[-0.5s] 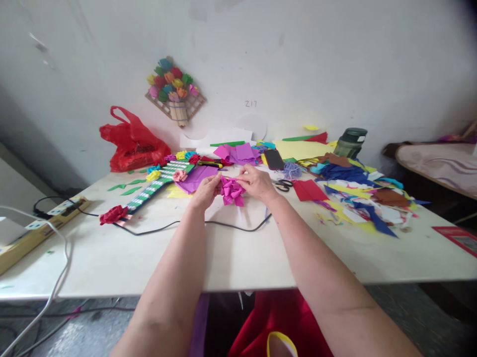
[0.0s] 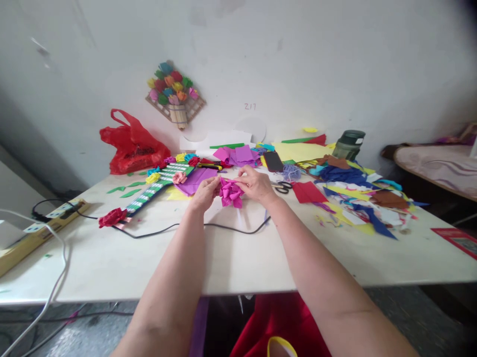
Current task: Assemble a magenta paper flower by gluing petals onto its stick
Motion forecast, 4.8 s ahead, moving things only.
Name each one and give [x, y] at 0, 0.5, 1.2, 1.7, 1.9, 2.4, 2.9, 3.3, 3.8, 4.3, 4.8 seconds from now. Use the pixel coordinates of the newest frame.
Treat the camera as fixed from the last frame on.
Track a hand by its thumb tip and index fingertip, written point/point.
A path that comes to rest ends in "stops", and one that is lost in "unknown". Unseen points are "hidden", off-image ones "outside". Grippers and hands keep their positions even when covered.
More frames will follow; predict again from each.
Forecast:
left hand: [224, 176]/[223, 186] [224, 177]/[224, 183] [222, 177]/[223, 182] [223, 177]/[225, 181] [222, 177]/[225, 181] [220, 176]/[226, 177] [231, 191]/[229, 170] [234, 188]/[226, 167] [235, 187]/[225, 166] [233, 187]/[227, 167] [233, 186]/[229, 177]

